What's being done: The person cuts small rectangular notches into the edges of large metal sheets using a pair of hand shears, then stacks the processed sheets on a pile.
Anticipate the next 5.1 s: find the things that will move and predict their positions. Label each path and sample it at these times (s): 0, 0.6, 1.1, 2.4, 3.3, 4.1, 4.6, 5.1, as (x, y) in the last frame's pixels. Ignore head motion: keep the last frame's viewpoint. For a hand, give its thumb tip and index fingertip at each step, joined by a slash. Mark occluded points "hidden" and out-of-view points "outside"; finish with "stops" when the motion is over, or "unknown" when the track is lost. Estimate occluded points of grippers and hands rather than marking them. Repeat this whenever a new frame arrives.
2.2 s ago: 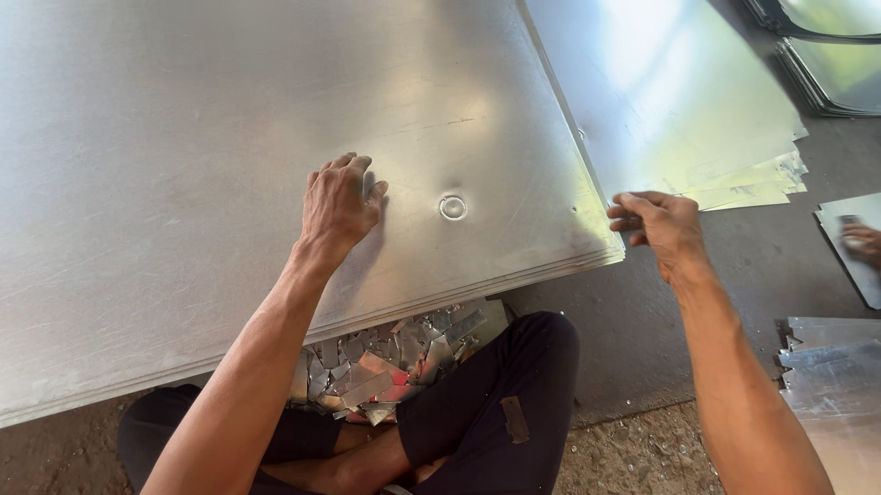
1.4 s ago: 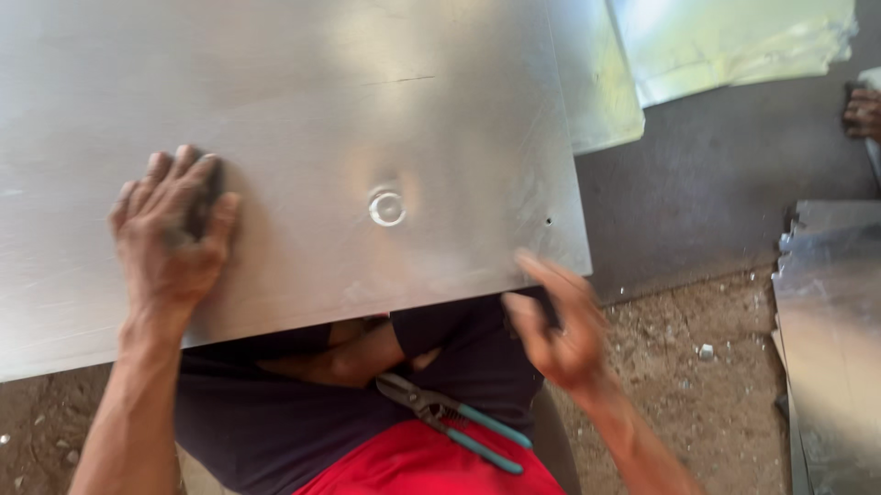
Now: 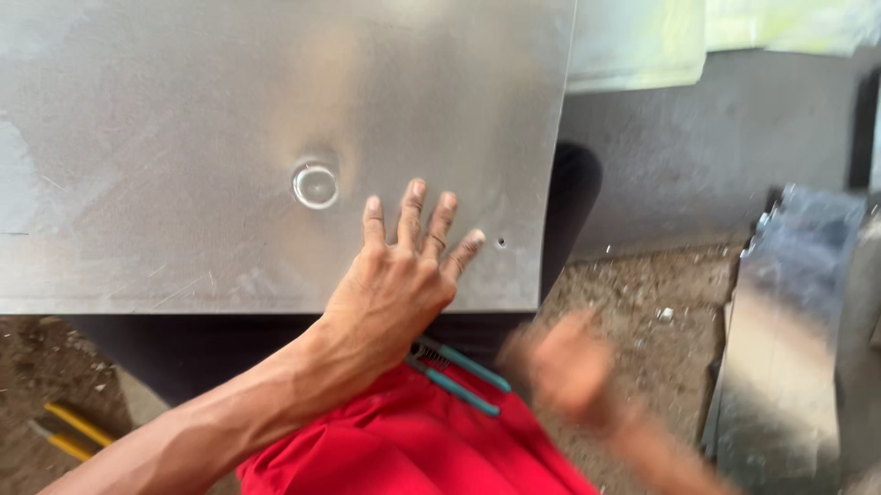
large metal sheet: (282, 151) (354, 159) (317, 145) (343, 183) (111, 369) (118, 377) (268, 244) (414, 193)
teal-handled hand shears: (443, 366) (443, 366) (443, 366) (443, 366) (374, 416) (348, 395) (450, 372) (564, 255)
small dark marking gauge: hidden (571, 270) (527, 272) hidden (573, 294) stops
left hand: (418, 289)/(484, 230) (439, 246)/(509, 196) (451, 245)/(504, 203) (480, 318)/(504, 267) (275, 405)/(268, 364) (235, 413)/(239, 378) (421, 292)/(436, 288) (519, 254)/(522, 247)
right hand: (527, 326)/(510, 328) (570, 279)/(579, 263) (564, 257)/(566, 254) (527, 315)/(544, 287) (510, 418)/(477, 381) (479, 383)/(476, 377) (528, 433)/(497, 383) (536, 402)/(506, 338)

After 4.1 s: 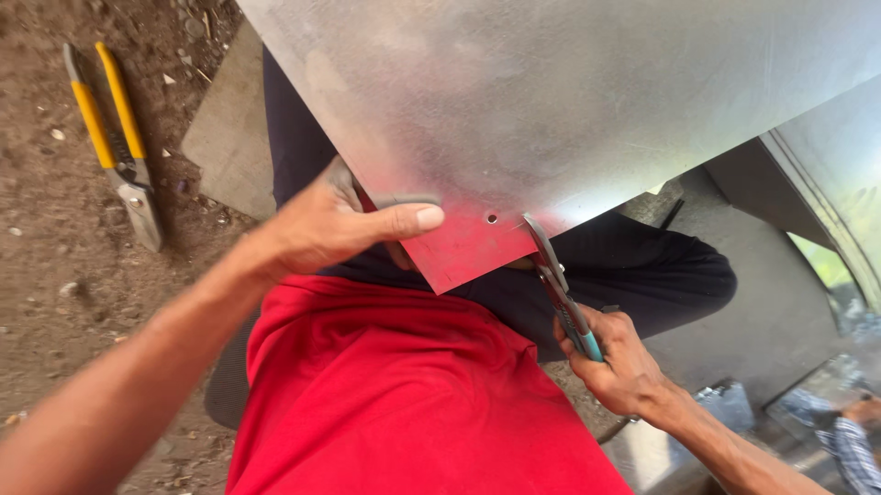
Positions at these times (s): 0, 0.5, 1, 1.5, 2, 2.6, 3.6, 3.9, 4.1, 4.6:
large metal sheet: (509, 103) (594, 93) (673, 161) (677, 156) (659, 145) (645, 124) (617, 69) (635, 81) (710, 99) (761, 152)
teal-handled hand shears: (562, 296) (661, 355) (718, 343) (718, 331) (735, 318) (729, 305) (632, 330) (643, 342) (690, 365) (750, 336)
left hand: (427, 218)/(433, 183) (627, 252)/(617, 254) (695, 284)/(684, 278) (694, 284)/(684, 272) (677, 284)/(667, 280) (664, 280)/(658, 276) (692, 252)/(671, 229) (658, 263)/(638, 230) (693, 260)/(670, 254) (784, 299)/(766, 284)
right hand: (573, 350)/(566, 342) (575, 413)/(552, 353) (602, 396)/(592, 328) (601, 382)/(593, 352) (611, 364)/(600, 336) (613, 336)/(597, 311) (551, 358)/(543, 347) (559, 371)/(548, 361) (586, 382)/(572, 365) (621, 351)/(616, 324)

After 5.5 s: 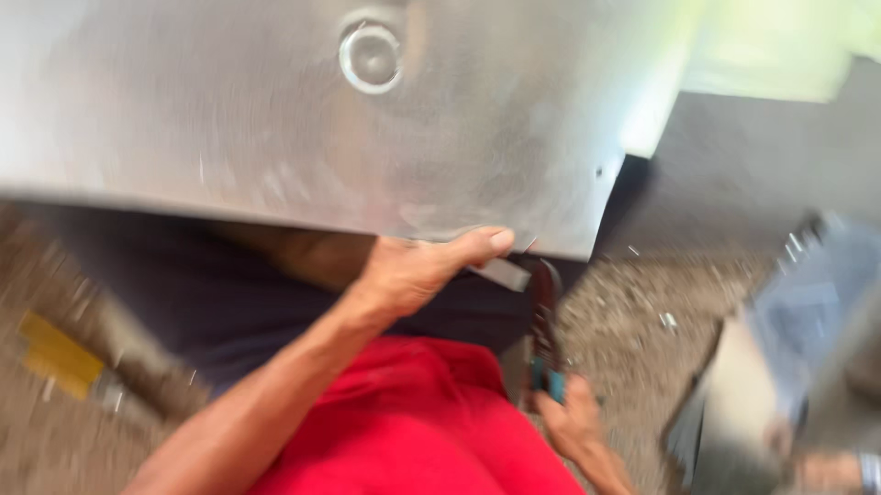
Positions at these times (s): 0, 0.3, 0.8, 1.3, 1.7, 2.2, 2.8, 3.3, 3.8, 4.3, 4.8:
large metal sheet: (330, 110) (307, 128) (260, 141) (277, 136) (255, 136) (289, 109) (336, 132) (357, 136) (385, 141) (401, 132) (386, 124)
teal-handled hand shears: (545, 337) (507, 320) (448, 296) (419, 297) (439, 298) (488, 306) (517, 310) (542, 311) (536, 300) (578, 272) (534, 276)
left hand: (499, 238)/(489, 230) (298, 259)/(295, 236) (296, 307)/(274, 237) (310, 310)/(308, 247) (293, 316)/(315, 289) (311, 283)/(308, 247) (510, 237)/(520, 231) (242, 193)/(275, 205) (445, 210)/(467, 212) (466, 201)/(490, 208) (525, 193)/(529, 180)
right hand: (540, 391)/(529, 388) (543, 393)/(504, 339) (492, 363)/(457, 309) (462, 356)/(441, 331) (475, 345)/(472, 340) (492, 360)/(491, 356) (481, 381)/(470, 339) (513, 388)/(498, 356) (545, 381)/(525, 340) (611, 334)/(598, 324) (487, 356)/(475, 303)

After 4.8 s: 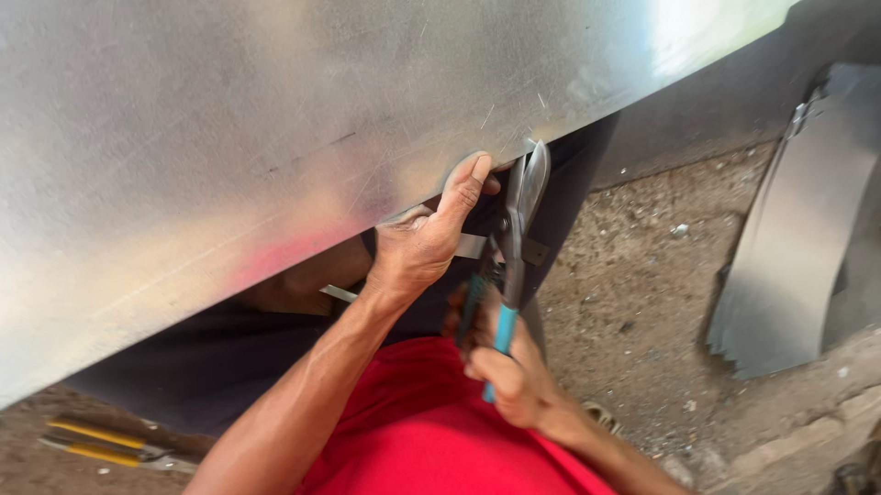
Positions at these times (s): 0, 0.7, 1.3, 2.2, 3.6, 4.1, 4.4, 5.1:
large metal sheet: (303, 138) (271, 134) (268, 123) (47, 243) (87, 265) (61, 262) (78, 232) (53, 233)
teal-handled hand shears: (509, 261) (546, 235) (532, 242) (279, 341) (335, 300) (422, 245) (468, 378) (413, 445)
left hand: (478, 176)/(481, 158) (515, 136)/(499, 124) (466, 202)/(487, 155) (100, 299)/(121, 268) (329, 223)/(335, 209) (301, 170)/(331, 165) (375, 179)/(377, 143) (373, 150)/(381, 161)
right hand: (478, 360)/(455, 301) (561, 292)/(557, 269) (536, 301)/(530, 283) (426, 349)/(395, 310) (378, 368)/(376, 354) (511, 284)/(514, 254) (523, 401)/(524, 372) (411, 226)/(405, 200)

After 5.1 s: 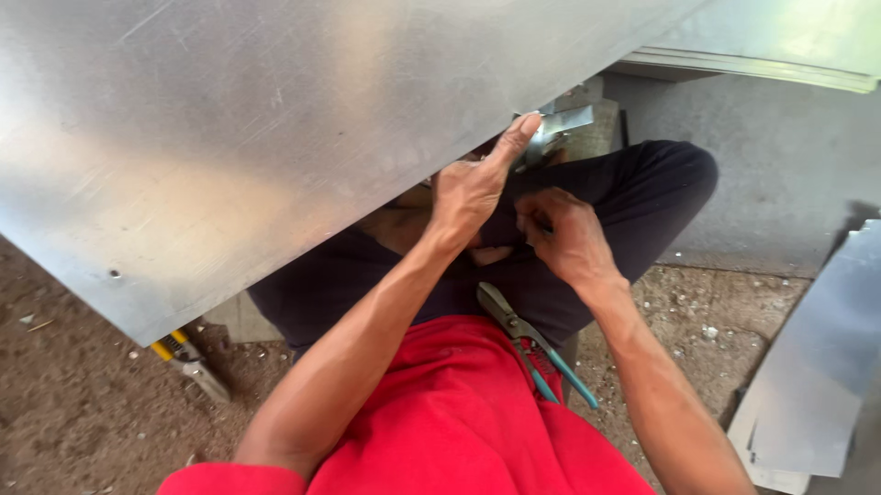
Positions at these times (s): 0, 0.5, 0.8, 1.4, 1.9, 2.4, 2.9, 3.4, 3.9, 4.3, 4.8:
large metal sheet: (262, 124) (298, 104) (389, 81) (356, 152) (435, 116) (423, 118) (400, 100) (387, 88) (386, 96) (389, 98) (407, 103)
small dark marking gauge: (604, 268) (604, 268) (604, 268) (604, 268) (614, 303) (625, 207) (565, 256) (592, 207) (620, 158) (624, 164) (620, 175)
left hand: (536, 138)/(519, 157) (268, 223)/(201, 188) (141, 192)/(142, 190) (100, 357)/(116, 338) (471, 219)/(471, 211) (512, 226)/(514, 250) (502, 222)/(507, 233) (499, 227)/(501, 247) (493, 227)/(503, 237) (508, 229)/(511, 249) (509, 229)/(512, 251)
right hand: (527, 214)/(532, 191) (597, 155)/(589, 153) (584, 96)/(597, 118) (537, 243)/(539, 238) (596, 292)/(610, 284) (626, 218)/(639, 208) (589, 266)/(578, 262) (651, 259)/(645, 247) (624, 158)/(628, 157) (628, 161)/(633, 154) (640, 172)/(628, 170)

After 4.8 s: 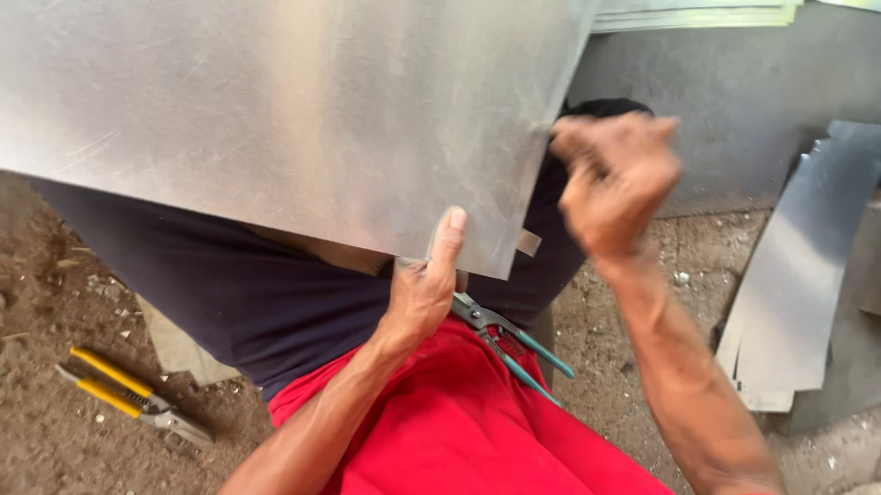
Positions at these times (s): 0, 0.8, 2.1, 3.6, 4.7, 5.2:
large metal sheet: (310, 117) (289, 100) (343, 25) outside (388, 22) (426, 87)
teal-handled hand shears: (498, 336) (498, 336) (498, 336) (529, 321) (655, 337) (569, 253)
small dark marking gauge: (553, 132) hidden hidden (704, 226) stops
left hand: (458, 216)/(470, 236) (448, 226)/(460, 242) (438, 193)/(526, 124) (497, 285)/(504, 335) (561, 186)/(566, 190) (558, 180)/(557, 175)
right hand: (573, 124)/(560, 126) (572, 167)/(556, 168) (562, 201)/(576, 192) (555, 353)/(542, 343) (582, 351)/(585, 333) (551, 333)/(523, 280)

